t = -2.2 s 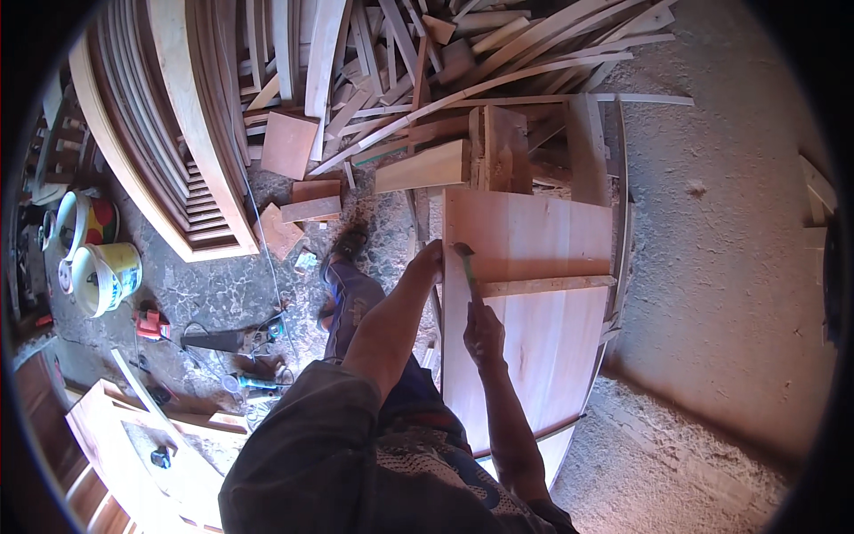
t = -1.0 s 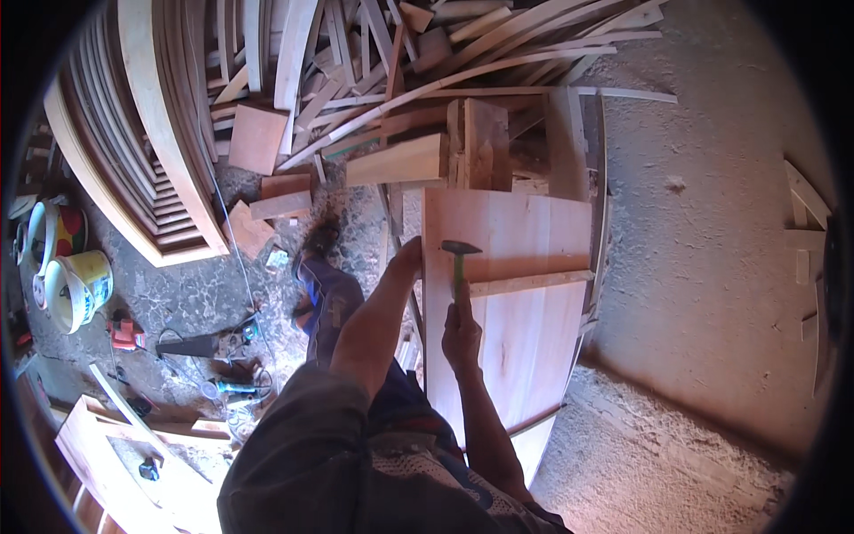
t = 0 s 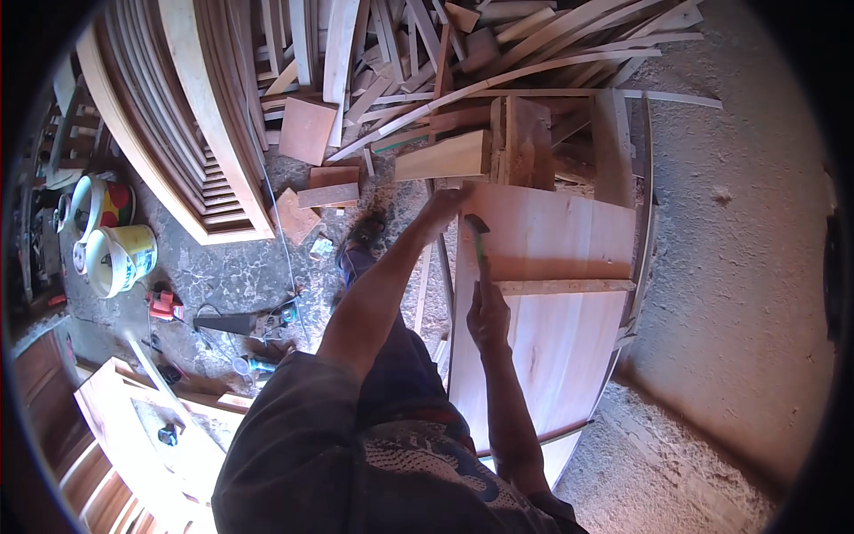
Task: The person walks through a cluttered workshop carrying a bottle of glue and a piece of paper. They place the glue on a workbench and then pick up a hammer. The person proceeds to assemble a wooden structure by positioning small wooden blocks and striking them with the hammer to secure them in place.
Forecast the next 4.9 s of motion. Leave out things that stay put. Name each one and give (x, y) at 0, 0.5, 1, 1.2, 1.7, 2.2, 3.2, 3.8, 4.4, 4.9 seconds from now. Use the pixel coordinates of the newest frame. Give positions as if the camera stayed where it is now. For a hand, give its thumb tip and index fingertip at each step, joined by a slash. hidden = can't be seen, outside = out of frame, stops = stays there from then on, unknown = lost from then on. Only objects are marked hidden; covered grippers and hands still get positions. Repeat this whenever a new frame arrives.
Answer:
green-handled hammer: (483, 263) (500, 266) (485, 256) (507, 269) (480, 255) (510, 270) (529, 343) (519, 358) stops
left hand: (467, 192)/(463, 210) (475, 191)/(458, 211) (478, 190)/(461, 211) (478, 193)/(461, 211) (478, 193)/(466, 209) (477, 194)/(466, 208) (452, 189)/(442, 204) (466, 175)/(454, 176) (470, 138)/(457, 148) (413, 187)/(397, 193)
right hand: (480, 290)/(489, 262) (487, 290)/(499, 264) (485, 284)/(495, 254) (489, 286)/(504, 259) (478, 286)/(489, 258) (488, 289)/(500, 264) (501, 365)/(524, 352) (337, 304)/(358, 291) (339, 286)/(348, 283) (357, 361)/(363, 359)

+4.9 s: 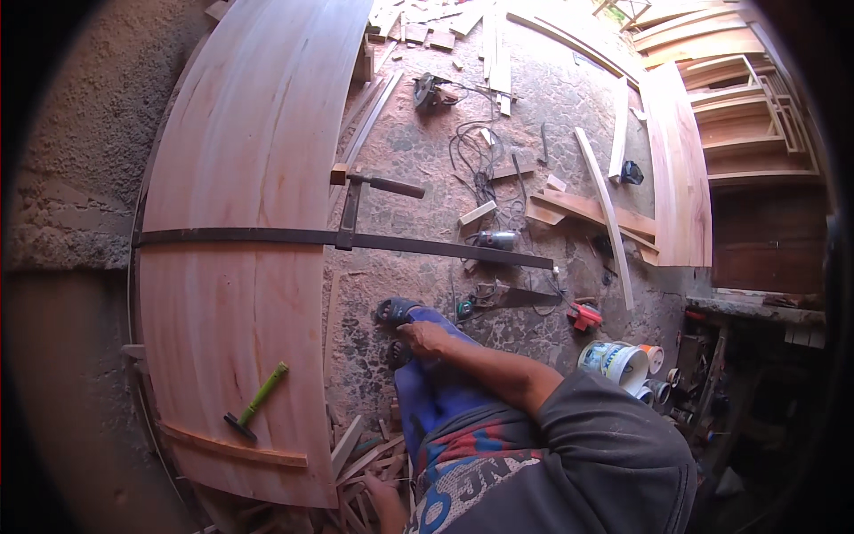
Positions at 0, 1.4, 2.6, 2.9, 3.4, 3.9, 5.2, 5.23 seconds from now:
dark steel crowbar: (543, 144) (543, 144) (543, 144) (543, 144) (545, 153) (612, 178) (391, 425) (387, 425)
left hand: (360, 466)/(372, 463) (520, 351)/(520, 350) (592, 248)/(586, 244) (590, 239)/(587, 238) (590, 242)/(586, 240) (602, 234)/(588, 225) (383, 441)/(380, 434) (385, 437)/(385, 431)
right hand: (409, 339)/(403, 331) (574, 378)/(568, 379) (584, 237)/(580, 237) (549, 188)/(547, 186) (541, 180)/(536, 175) (610, 172)/(606, 168) (425, 396)/(428, 387) (421, 395)/(423, 387)

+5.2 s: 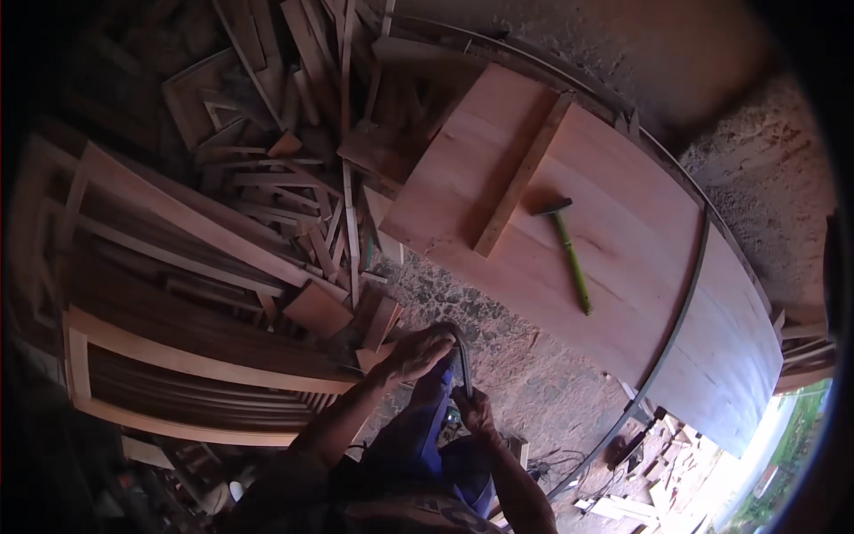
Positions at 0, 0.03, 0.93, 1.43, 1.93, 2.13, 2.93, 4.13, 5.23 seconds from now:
dark steel crowbar: (464, 367) (461, 360) (449, 259) (443, 251) (435, 255) (432, 251) (432, 250) (446, 273) (449, 286)
left hand: (449, 348)/(452, 345) (447, 348)/(448, 346) (388, 194)/(389, 188) (378, 195)/(375, 182) (382, 189)/(377, 175) (378, 184)/(376, 174) (376, 188)/(374, 181) (350, 191)/(369, 184) (339, 233)/(365, 234)
right hand: (451, 392)/(453, 396) (451, 388)/(454, 390) (447, 264)/(446, 265) (438, 247)/(434, 250) (427, 250)/(421, 247) (425, 246)/(418, 245) (425, 246)/(426, 247) (444, 270)/(445, 266) (451, 280)/(448, 282)

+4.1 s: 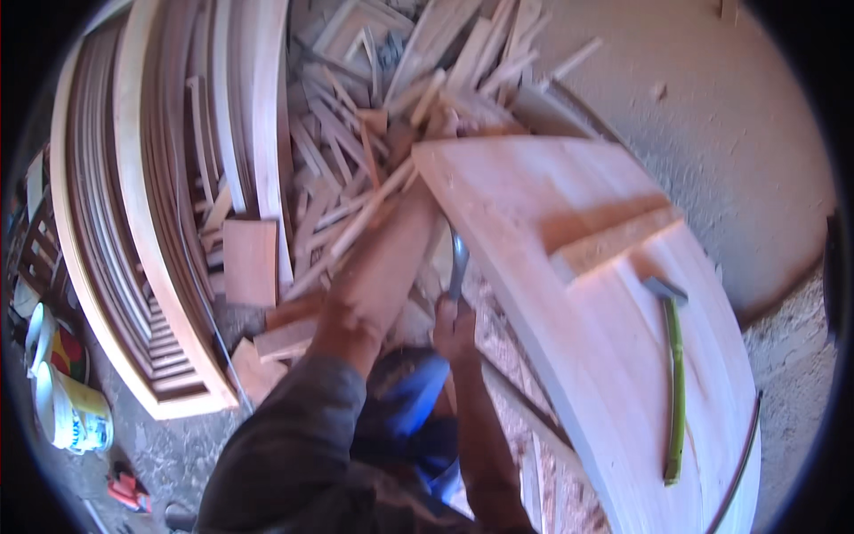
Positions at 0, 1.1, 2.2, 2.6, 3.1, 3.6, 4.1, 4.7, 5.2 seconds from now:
dark steel crowbar: (458, 274) (453, 273) (474, 283) (478, 283) (481, 294) (502, 295) (498, 285) (505, 304) (510, 348)
left hand: (438, 92)/(460, 108) (395, 93)/(414, 129) (413, 130)/(443, 135) (419, 99)/(438, 139) (431, 96)/(449, 137) (449, 107)/(469, 142) (451, 111)/(468, 142) (454, 103)/(471, 141) (465, 112)/(479, 135)
right hand: (439, 297)/(439, 303) (445, 307)/(432, 318) (467, 318)/(444, 333) (462, 321)/(446, 333) (468, 329)/(452, 352) (493, 334)/(471, 354) (480, 317)/(464, 324) (487, 342)/(471, 363) (508, 405)/(495, 420)

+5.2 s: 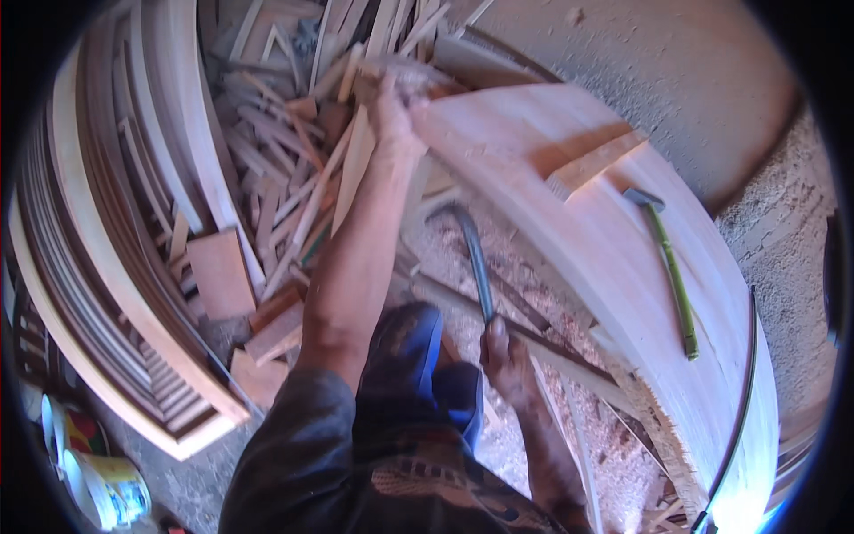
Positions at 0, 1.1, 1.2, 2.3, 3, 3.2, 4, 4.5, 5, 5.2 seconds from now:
green-handled hammer: (673, 270) (673, 270) (673, 270) (673, 270) (563, 167) (550, 163) (609, 284) (615, 282) (609, 284) (612, 276)
dark steel crowbar: (479, 274) (468, 377) (475, 382) hidden hidden hidden hidden hidden hidden hidden
left hand: (382, 72)/(400, 89) (488, 100)/(476, 109) (489, 101)/(478, 111) (475, 128)/(462, 140) (481, 135)/(478, 144) (479, 140)/(476, 148) (470, 151)/(471, 163) (474, 146)/(471, 158) (452, 161)/(444, 181) (454, 156)/(442, 181)
right hand: (492, 327)/(486, 348) (460, 403)/(463, 417) (467, 409)/(469, 423) (659, 314)/(671, 296) (564, 192)/(574, 178) (549, 190)/(560, 172) (596, 297)/(586, 300) (594, 289)/(585, 300) (599, 284)/(584, 299) (598, 276)/(583, 293)

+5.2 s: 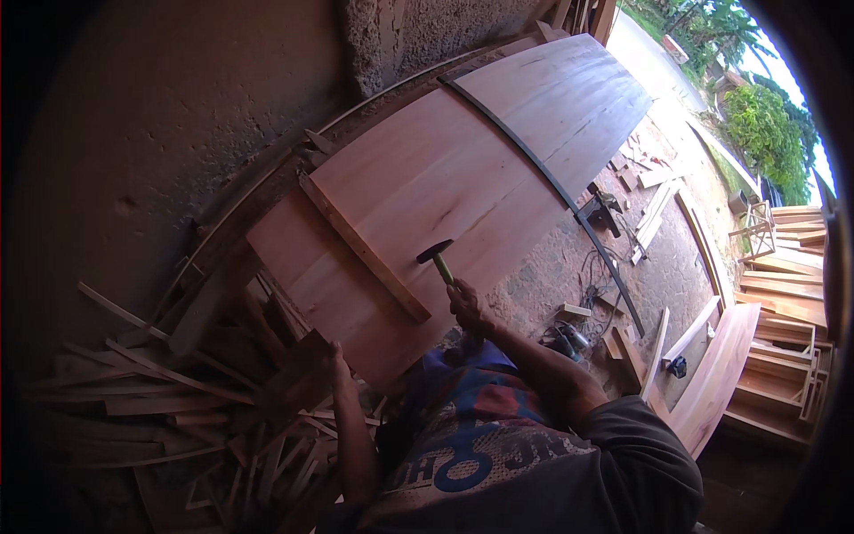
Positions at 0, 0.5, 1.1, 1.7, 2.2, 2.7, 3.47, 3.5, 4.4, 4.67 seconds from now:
green-handled hammer: (446, 274) (436, 246) (447, 244) stops
right hand: (449, 287)/(446, 284) (438, 257)/(439, 249) (462, 259)/(454, 244) (468, 258)/(458, 238) (470, 256)/(459, 237) (470, 255)/(459, 236) (465, 258)/(456, 240) (465, 258)/(456, 239) (464, 258)/(455, 236) (480, 265)/(480, 240)

